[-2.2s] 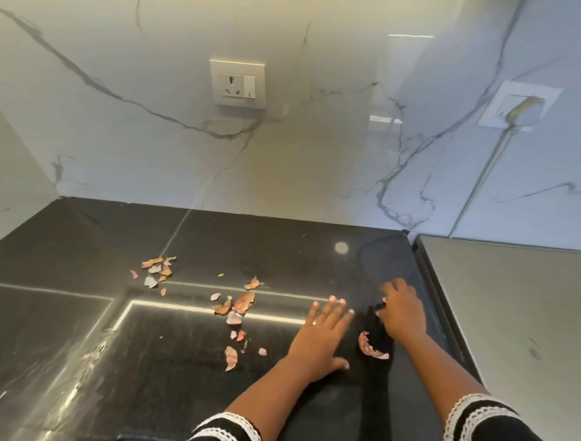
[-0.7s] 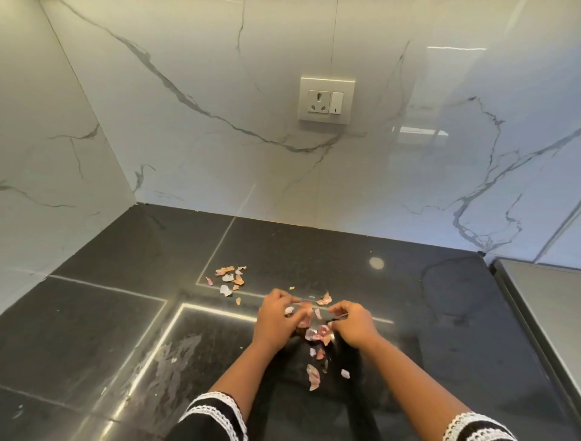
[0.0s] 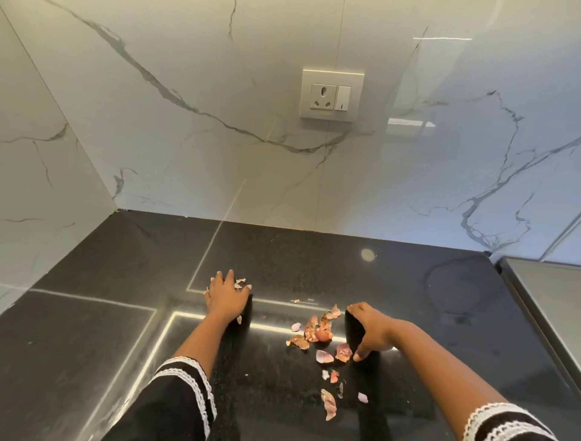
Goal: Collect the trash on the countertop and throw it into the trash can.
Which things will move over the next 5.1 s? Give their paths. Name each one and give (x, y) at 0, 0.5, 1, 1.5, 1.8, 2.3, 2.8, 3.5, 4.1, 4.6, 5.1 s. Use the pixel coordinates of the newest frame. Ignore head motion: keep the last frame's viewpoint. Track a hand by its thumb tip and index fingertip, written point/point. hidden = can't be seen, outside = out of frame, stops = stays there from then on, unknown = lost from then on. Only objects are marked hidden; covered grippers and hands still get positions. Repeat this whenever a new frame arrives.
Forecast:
left hand: (247, 284)/(229, 269) (289, 310)/(265, 290) (236, 310)/(227, 298) (265, 321)/(274, 316) (304, 334)/(310, 327) (260, 331)/(265, 324) (256, 323)/(261, 321) (251, 339)/(247, 329) (255, 332)/(255, 333) (267, 343)/(272, 339) (277, 344)/(280, 336)
right hand: (353, 355)/(349, 304) (355, 349)/(345, 309) (362, 344)/(346, 309) (350, 307)/(342, 300) (354, 316)/(344, 305) (278, 320)/(266, 307) (294, 322)/(283, 317) (297, 310)/(291, 302) (289, 296)/(284, 297) (305, 300)/(303, 300) (313, 299)/(306, 301)

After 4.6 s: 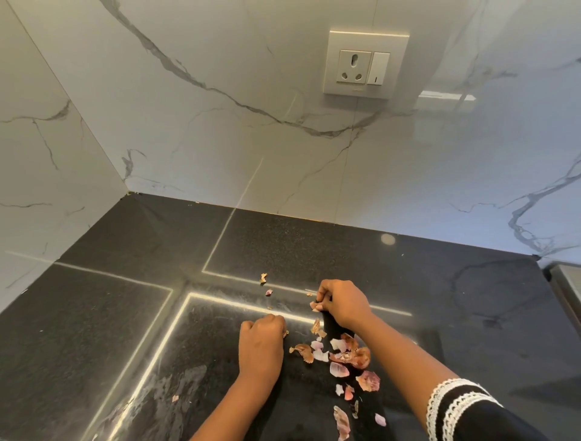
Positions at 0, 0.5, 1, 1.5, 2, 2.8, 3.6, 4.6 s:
left hand: (277, 348)/(282, 346) (288, 350)/(291, 344) (296, 337)/(305, 330) (262, 387)/(260, 368) (258, 382)/(255, 384) (288, 335)/(284, 326) (293, 331)/(294, 333) (189, 388)/(184, 377)
right hand: (320, 303)/(318, 303) (329, 303)/(321, 305) (354, 311)/(349, 314) (274, 341)/(271, 331) (291, 327)/(286, 328) (314, 302)/(308, 292) (315, 310)/(312, 318) (260, 368)/(255, 366)

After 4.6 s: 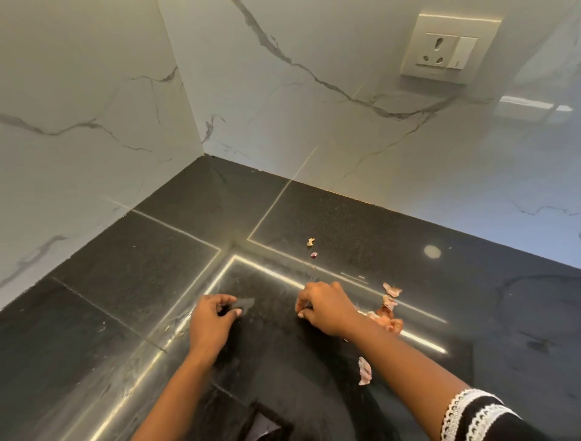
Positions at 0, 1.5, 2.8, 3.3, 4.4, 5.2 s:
onion peels: (385, 320) (385, 320) (382, 332) (387, 346) (368, 336) (368, 336)
left hand: (240, 312)/(237, 302) (266, 316)/(267, 319) (377, 387)/(365, 297) (377, 384)/(365, 297) (299, 252)/(316, 230) (301, 264)/(308, 259)
right hand: (300, 310)/(295, 308) (321, 320)/(314, 295) (396, 321)/(384, 301) (405, 360)/(405, 324) (333, 283)/(327, 261) (319, 262)/(313, 257)

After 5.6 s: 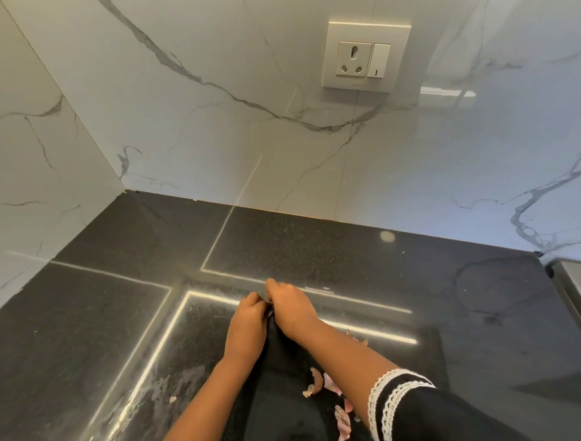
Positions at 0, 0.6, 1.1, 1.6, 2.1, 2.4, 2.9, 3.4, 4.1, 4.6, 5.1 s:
onion peels: (332, 386) (332, 386) (350, 389) (357, 396) (358, 401) (353, 392) (350, 392) (377, 389) (387, 376) (394, 378) (401, 382)
left hand: (267, 312)/(269, 316) (280, 312)/(285, 313) (332, 347)/(335, 345) outside/(337, 348) (351, 393)/(353, 355) (354, 376)/(345, 360) (327, 362)/(333, 344) (379, 440)/(355, 347) (346, 413)/(356, 399) (281, 307)/(292, 303) (355, 385)/(361, 379)
right hand: (276, 304)/(271, 294) (297, 314)/(289, 310) (356, 345)/(354, 352) outside/(351, 353) outside/(349, 355) (332, 428)/(345, 358) (346, 384)/(347, 369) (368, 368)/(369, 367) (378, 371)/(375, 365) (377, 374)/(377, 366) (380, 376)/(381, 367)

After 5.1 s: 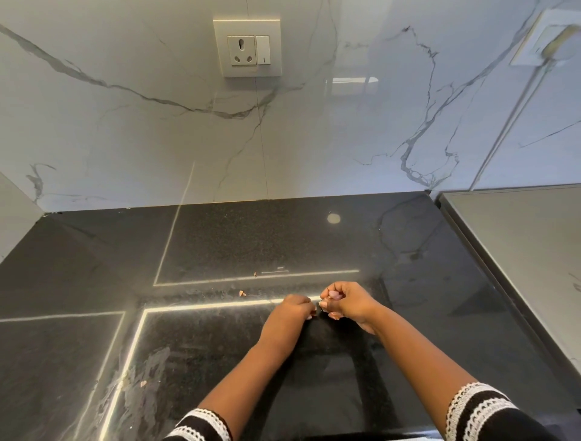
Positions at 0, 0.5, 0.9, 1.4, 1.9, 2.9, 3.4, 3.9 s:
onion peels: (333, 301) (330, 301) (330, 301) (330, 301) (331, 301) (328, 302) (291, 321) (278, 296)
left hand: (305, 322)/(309, 316) (250, 289)/(258, 291) (236, 307)/(242, 305) (245, 298)/(255, 294) (248, 285)/(257, 280) (247, 298)/(258, 295) (243, 276)/(247, 274) (246, 274)/(247, 263)
right hand: (323, 307)/(322, 300) (322, 307)/(322, 302) (322, 307)/(321, 301) (322, 306)/(322, 301) (322, 306)/(321, 301) (320, 306)/(321, 302) (294, 319)/(287, 317) (282, 290)/(278, 294)

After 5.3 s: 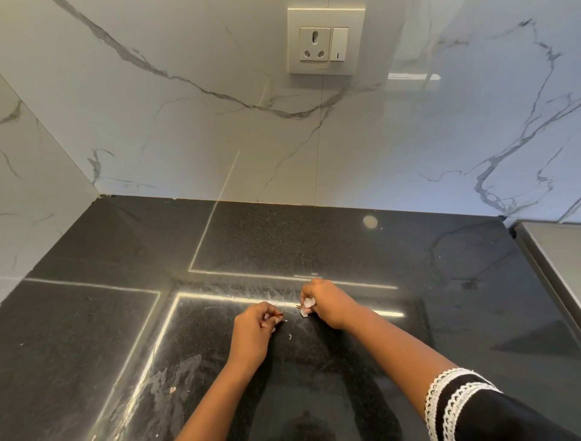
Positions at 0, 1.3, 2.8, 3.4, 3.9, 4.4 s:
onion peels: (308, 306) (302, 312) (329, 310) (335, 319) (334, 326) (308, 354)
left hand: (275, 320)/(280, 319) (292, 325)/(295, 328) (285, 308)/(284, 308) (283, 315)/(283, 317) (287, 318)/(289, 325) (307, 354)/(318, 354)
right hand: (311, 307)/(305, 304) (303, 310)/(298, 310) (322, 313)/(328, 310) (330, 319)/(333, 317) (328, 328)/(331, 325) (307, 351)/(311, 346)

